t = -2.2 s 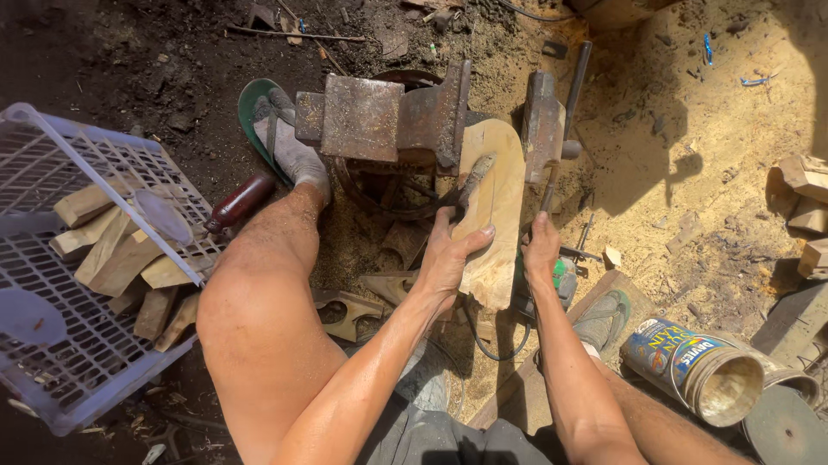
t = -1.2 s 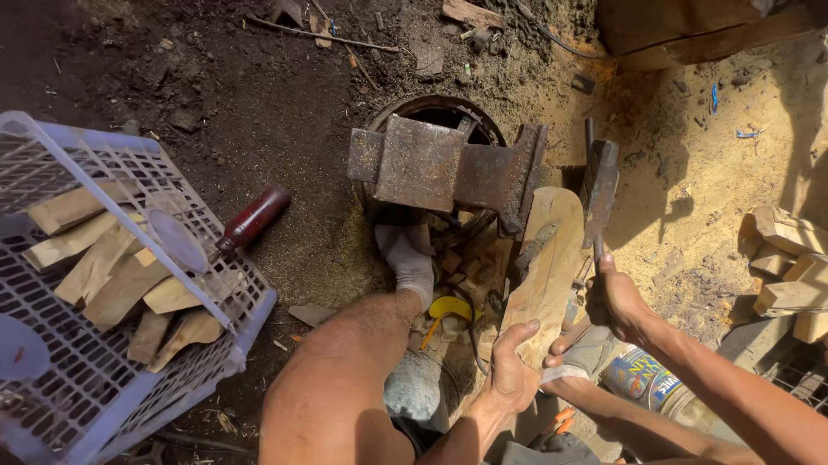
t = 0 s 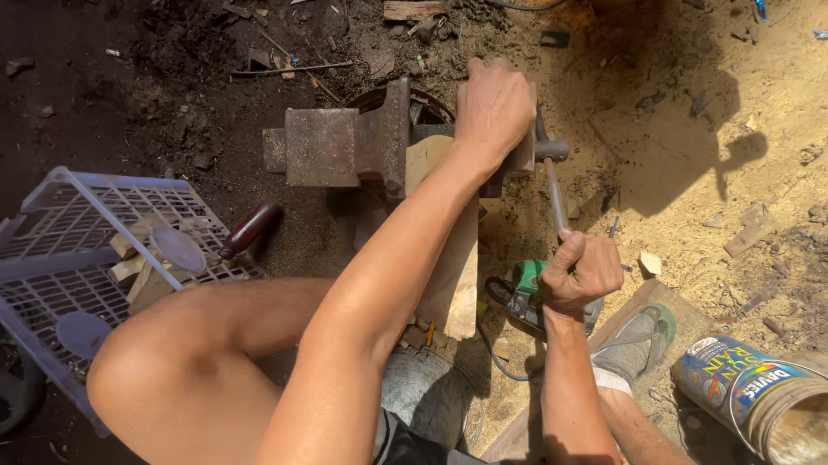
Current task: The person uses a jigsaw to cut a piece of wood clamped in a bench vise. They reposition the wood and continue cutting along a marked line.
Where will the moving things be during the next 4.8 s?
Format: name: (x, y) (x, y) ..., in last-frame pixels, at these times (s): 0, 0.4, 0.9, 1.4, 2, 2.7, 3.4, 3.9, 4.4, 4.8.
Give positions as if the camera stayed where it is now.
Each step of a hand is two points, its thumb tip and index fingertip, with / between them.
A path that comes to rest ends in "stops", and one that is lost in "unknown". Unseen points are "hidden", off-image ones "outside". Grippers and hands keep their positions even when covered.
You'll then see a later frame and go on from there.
curved wooden piece with marked line: (450, 239) (450, 239) (450, 239) (452, 249) (457, 255) (470, 243) (484, 234) (480, 232) (485, 229) (488, 228)
green and black jigsaw: (530, 292) (530, 292) (530, 292) (530, 292) (598, 323) outside (505, 344) (487, 331) (491, 329) (483, 333)
metal vise handle bar: (552, 181) (556, 189) (608, 195) stops
left hand: (523, 88)/(505, 100) (535, 86)/(507, 106) (449, 131)/(427, 102) (435, 275)/(440, 245) (450, 296)/(454, 283) (486, 312)/(454, 259) (500, 312)/(466, 266) (501, 310)/(473, 276) stops
right hand: (574, 232)/(560, 240) (625, 236)/(576, 240) (534, 252)/(555, 212) (558, 332)/(558, 335) (609, 325)/(602, 317) (642, 384)/(643, 339) (690, 352)/(683, 299) (685, 351)/(680, 313) (696, 351)/(692, 321) (689, 349)/(686, 321)

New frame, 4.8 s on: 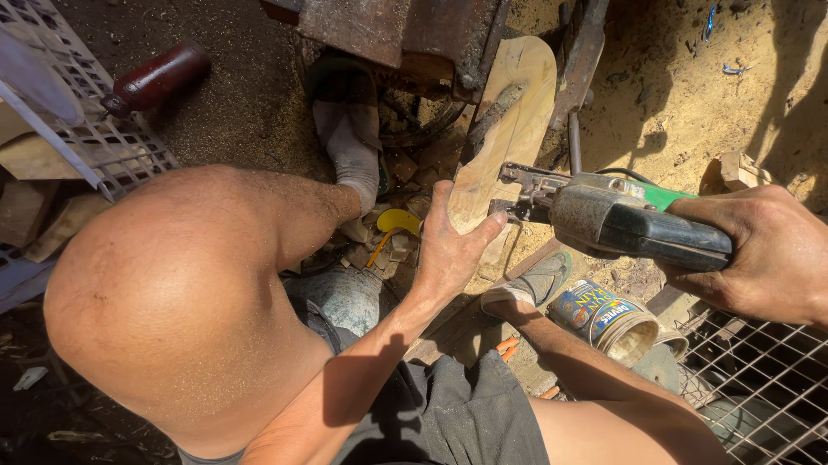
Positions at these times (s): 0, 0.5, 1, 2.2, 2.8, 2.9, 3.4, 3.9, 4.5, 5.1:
green and black jigsaw: (618, 220) (615, 222) (609, 217) (599, 218) (593, 211) stops
right hand: (665, 273)/(666, 251) (668, 275)/(668, 248) (661, 272)/(662, 249) (651, 273)/(654, 249) (638, 266)/(642, 243) (639, 263)/(646, 243) (636, 269)/(635, 229) (642, 272)/(634, 231) (636, 269)/(632, 226) (635, 267)/(630, 231)

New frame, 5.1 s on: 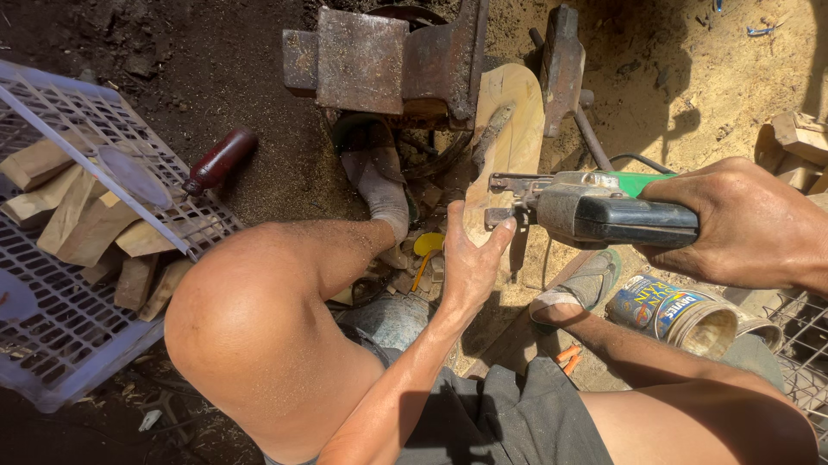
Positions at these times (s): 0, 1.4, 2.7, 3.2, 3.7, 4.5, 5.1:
curved wooden piece with marked line: (507, 149) (506, 152) (504, 152) (505, 150) (503, 155) (499, 226) (483, 226)
green and black jigsaw: (600, 211) (593, 218) (585, 228) (581, 235) (582, 234) (536, 306) (526, 313)
left hand: (511, 224)/(478, 200) (501, 223)/(473, 205) (490, 218)/(477, 210) (483, 218)/(476, 210) (477, 221)/(473, 211) (465, 253)/(459, 238) (457, 266)/(448, 244)
right hand: (654, 256)/(643, 220) (642, 267)/(633, 229) (630, 276)/(622, 236) (618, 273)/(615, 242) (619, 257)/(621, 244) (547, 338)/(544, 325) (528, 346)/(524, 332)

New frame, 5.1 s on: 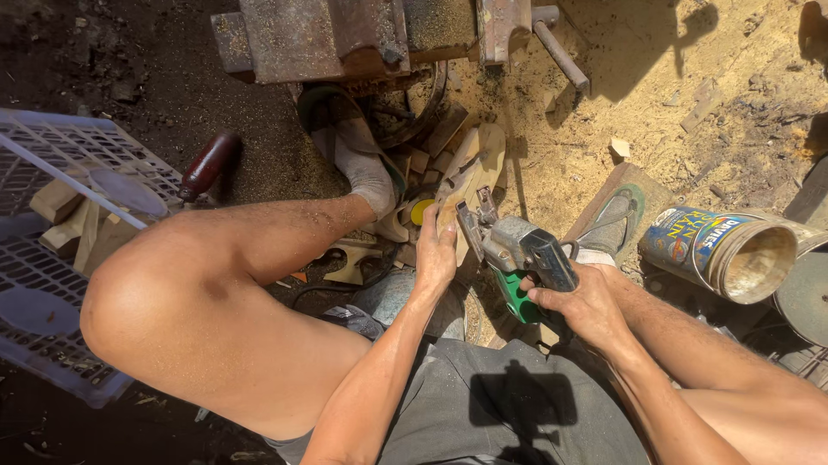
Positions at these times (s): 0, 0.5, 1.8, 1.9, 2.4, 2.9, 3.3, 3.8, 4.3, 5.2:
curved wooden piece with marked line: (472, 181) (490, 193) (488, 173) (501, 163) (500, 154) (489, 161) (482, 155) (485, 154) (512, 149) (529, 196)
green and black jigsaw: (524, 262) (522, 269) (604, 169) (595, 149) (546, 185) (543, 199) stops
left hand: (452, 228)/(441, 208) (453, 242)/(445, 211) (462, 226)/(468, 202) (469, 228)/(480, 202) (477, 233)/(499, 218) (481, 255)/(505, 230) (469, 258)/(483, 207) (479, 261)/(501, 221) (466, 237)/(449, 184) (453, 224)/(434, 174)
right hand: (531, 298)/(528, 283) (540, 302)/(542, 293) (617, 190)/(618, 175) (610, 174)/(611, 162) (535, 203)/(519, 198) (604, 151)/(583, 143) outside outside (653, 190)/(637, 97) (609, 159)/(622, 124)

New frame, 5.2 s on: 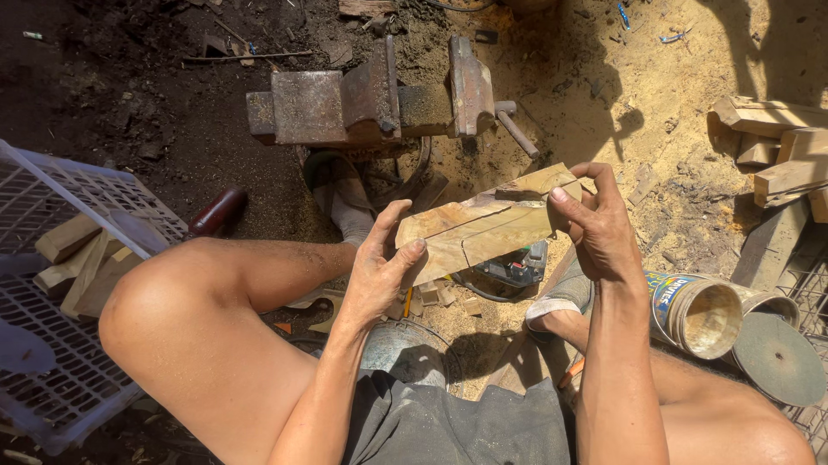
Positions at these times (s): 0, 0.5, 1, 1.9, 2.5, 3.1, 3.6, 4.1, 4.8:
curved wooden piece with marked line: (492, 225) (474, 166) (442, 166) (437, 166) (430, 160) stops
metal vise handle bar: (516, 133) (516, 133) (516, 133) (517, 138) (540, 125) (543, 75) (501, 104) (546, 77) (505, 100)
left hand: (426, 242)/(414, 206) (479, 233)/(458, 198) (446, 219)/(421, 194) (431, 196)/(426, 183) (423, 189)/(419, 184) (430, 186)/(420, 179) (432, 190)/(420, 183) (431, 189)/(418, 184) (422, 184)/(419, 183)
right hand: (554, 195)/(565, 172) (488, 240)/(496, 215) (454, 242)/(468, 216) (535, 143)/(544, 169) (523, 78)/(497, 93) (513, 136)/(484, 152) (564, 75)/(535, 92) (529, 121)/(485, 128) (523, 120)/(530, 103)

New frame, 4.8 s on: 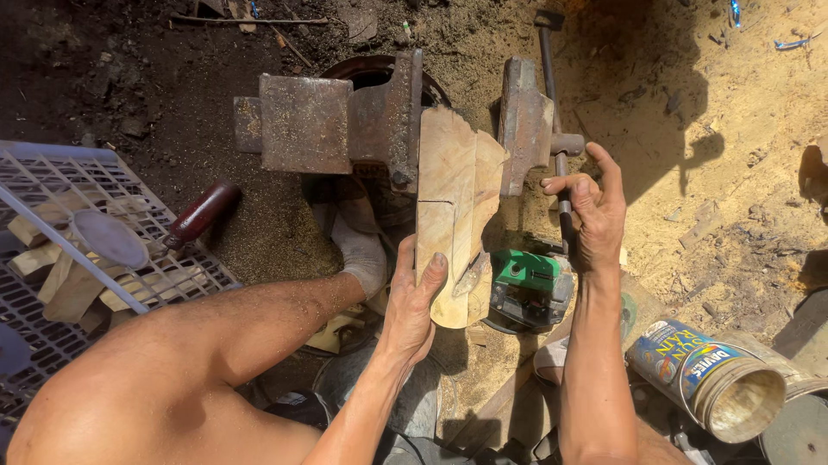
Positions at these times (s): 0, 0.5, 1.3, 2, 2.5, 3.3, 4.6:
metal vise handle bar: (559, 142) (554, 148) (600, 190) (589, 95) (591, 71) (566, 170) (590, 98)
left hand: (440, 264)/(436, 235) (439, 264)/(431, 234) (446, 262)/(436, 233) (450, 261)/(437, 232) (449, 262)/(438, 236) (454, 273)/(441, 239) (460, 269)/(445, 234)
right hand: (580, 180)/(590, 145) (559, 216)/(576, 201) (605, 112)/(548, 134) (592, 106)/(567, 74) (563, 178)/(539, 181) (597, 186)/(602, 172) (701, 110)/(657, 70)

